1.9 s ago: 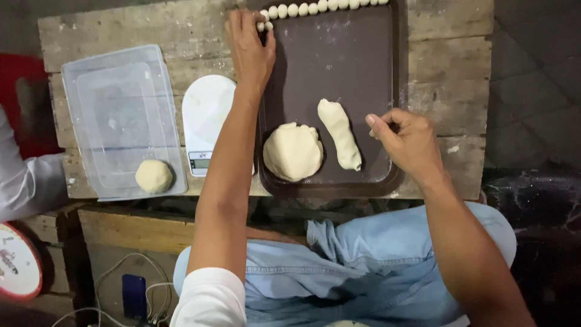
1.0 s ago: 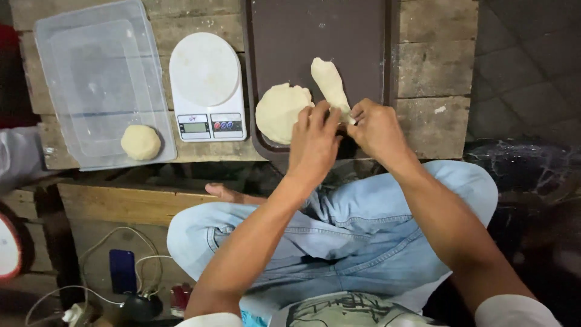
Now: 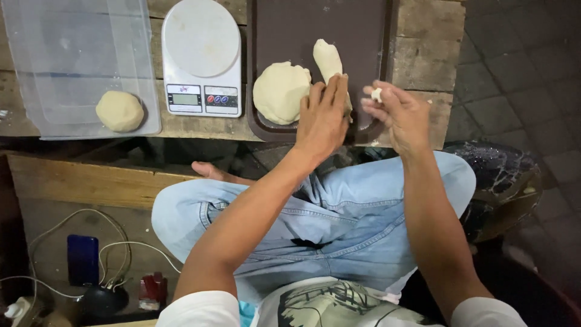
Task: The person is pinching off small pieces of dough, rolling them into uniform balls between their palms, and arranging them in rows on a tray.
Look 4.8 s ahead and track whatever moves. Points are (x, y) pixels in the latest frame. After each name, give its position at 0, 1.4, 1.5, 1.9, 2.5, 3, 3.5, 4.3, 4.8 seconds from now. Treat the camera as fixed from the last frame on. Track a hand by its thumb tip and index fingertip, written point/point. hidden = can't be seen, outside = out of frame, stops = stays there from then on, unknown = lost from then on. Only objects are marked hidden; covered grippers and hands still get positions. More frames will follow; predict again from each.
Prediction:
small dough piece: (377, 94) (231, 60) (231, 60) (248, 37) (256, 26) (344, 40) (351, 37) (353, 44) (353, 37)
left hand: (345, 113)/(347, 78) (447, 184)/(477, 123) (426, 175)/(452, 113) (264, 50)/outside (255, 34)/(254, 27) (339, 45)/(335, 37) (343, 45)/(340, 46) (344, 42)/(345, 49) (353, 45)/(348, 31)
right hand: (383, 91)/(381, 85) (395, 55)/(386, 53) (394, 56)/(386, 53) (381, 57)/(372, 53) (343, 64)/(340, 53) (345, 53)/(348, 46) (349, 45)/(354, 35) stops

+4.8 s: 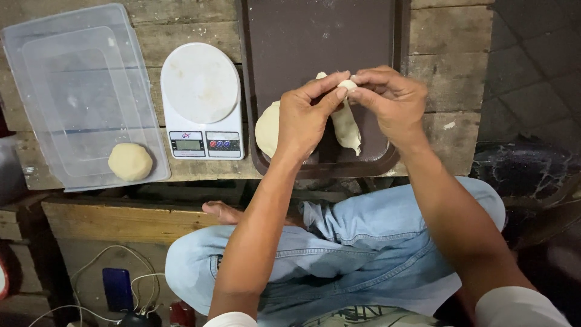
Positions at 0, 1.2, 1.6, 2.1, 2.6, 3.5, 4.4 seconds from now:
small dough piece: (347, 87) hidden hidden hidden hidden (330, 82) outside
left hand: (348, 92)/(343, 74) (361, 104)/(387, 116) (343, 88)/(361, 102) (338, 110)/(362, 82) (278, 157)/(280, 130) (345, 81)/(335, 72) outside
right hand: (348, 91)/(355, 76) (375, 123)/(386, 58) (358, 140)/(375, 84) (338, 184)/(329, 118) (331, 150)/(341, 104) (391, 92)/(416, 44) (365, 121)/(383, 74)

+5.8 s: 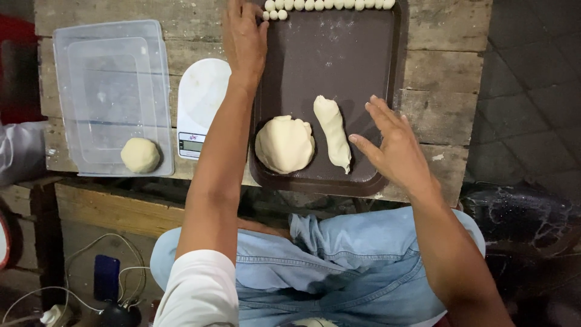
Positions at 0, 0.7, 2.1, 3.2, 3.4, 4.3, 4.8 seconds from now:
small dough piece: hidden hidden (361, 147) (211, 83) (235, 94) (346, 147) (342, 150)
left hand: (263, 24)/(259, 12) (279, 43)/(277, 12) (327, 162)/(332, 136) (201, 83)/(193, 78) (216, 90)/(214, 89) (334, 159)/(334, 148) (336, 159)/(337, 150)
right hand: (354, 141)/(367, 108) (353, 140)/(366, 122) (354, 158)/(365, 150) (376, 163)/(357, 149) (360, 163)/(352, 147) (343, 158)/(351, 149) (338, 164)/(341, 160)

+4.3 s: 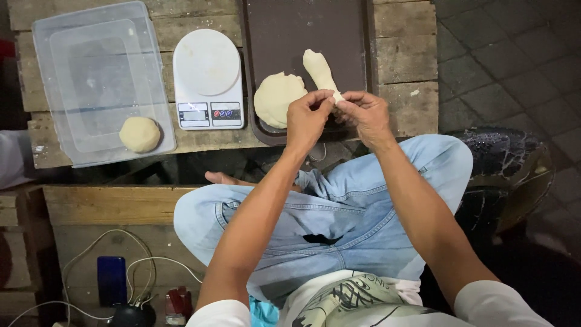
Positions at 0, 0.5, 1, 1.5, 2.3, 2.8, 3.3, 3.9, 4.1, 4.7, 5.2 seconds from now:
left hand: (332, 101)/(331, 94) (334, 101)/(332, 99) (331, 100)/(325, 91) (332, 92)/(333, 101) (333, 95)/(333, 102) (334, 99)/(330, 94) (334, 95)/(336, 102) (335, 95)/(333, 87) (331, 95)/(330, 97) (334, 98)/(338, 101) (343, 117)/(357, 105)
right hand: (339, 102)/(343, 95) (337, 102)/(340, 98) (341, 100)/(344, 93) (337, 103)/(342, 95) (338, 104)/(342, 94) (343, 99)/(345, 93) (338, 101)/(343, 94) (341, 100)/(347, 94) (342, 102)/(350, 93) (335, 105)/(338, 93) (328, 114)/(335, 50)

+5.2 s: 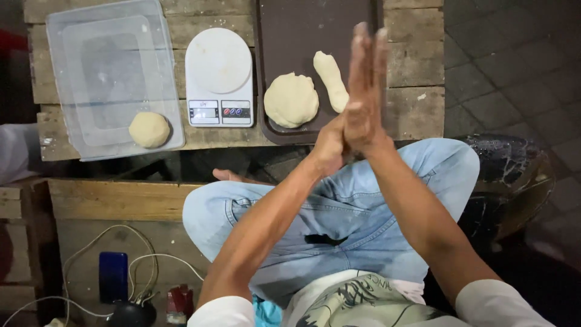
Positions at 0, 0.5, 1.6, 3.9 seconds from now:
left hand: (350, 118)/(363, 106) (310, 95)/(335, 56) (298, 68)/(328, 54) (244, 56)/(246, 46)
right hand: (340, 114)/(349, 50) (304, 128)/(319, 73) (309, 84)/(308, 23) (321, 7)/outside

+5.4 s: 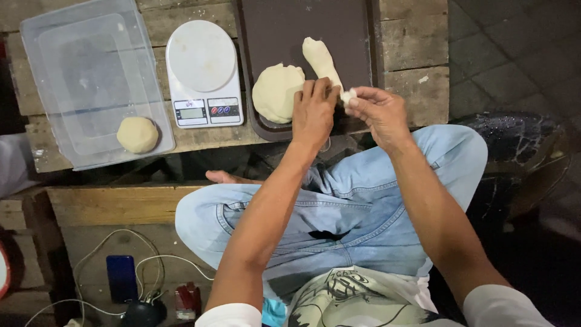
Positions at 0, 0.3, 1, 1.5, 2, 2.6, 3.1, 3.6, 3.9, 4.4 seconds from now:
small dough piece: (349, 96) (343, 83) (221, 57) (316, 99) (326, 99) (329, 88) (334, 95) (327, 91) (329, 96) (326, 91)
left hand: (333, 98)/(337, 86) (338, 99)/(338, 78) (208, 58)/(203, 56) (309, 104)/(309, 98) (324, 103)/(324, 91) (327, 99)/(324, 101) (330, 91)/(328, 98) (327, 96)/(321, 86) (325, 93)/(327, 97) (322, 94)/(318, 88)
right hand: (348, 103)/(354, 90) (358, 89)/(349, 78) (369, 86)/(356, 84) (328, 113)/(333, 93) (330, 100)/(329, 94) (331, 104)/(334, 95) (333, 101)/(340, 90) (332, 97)/(335, 88) (328, 100)/(331, 88) (329, 96)/(334, 85)

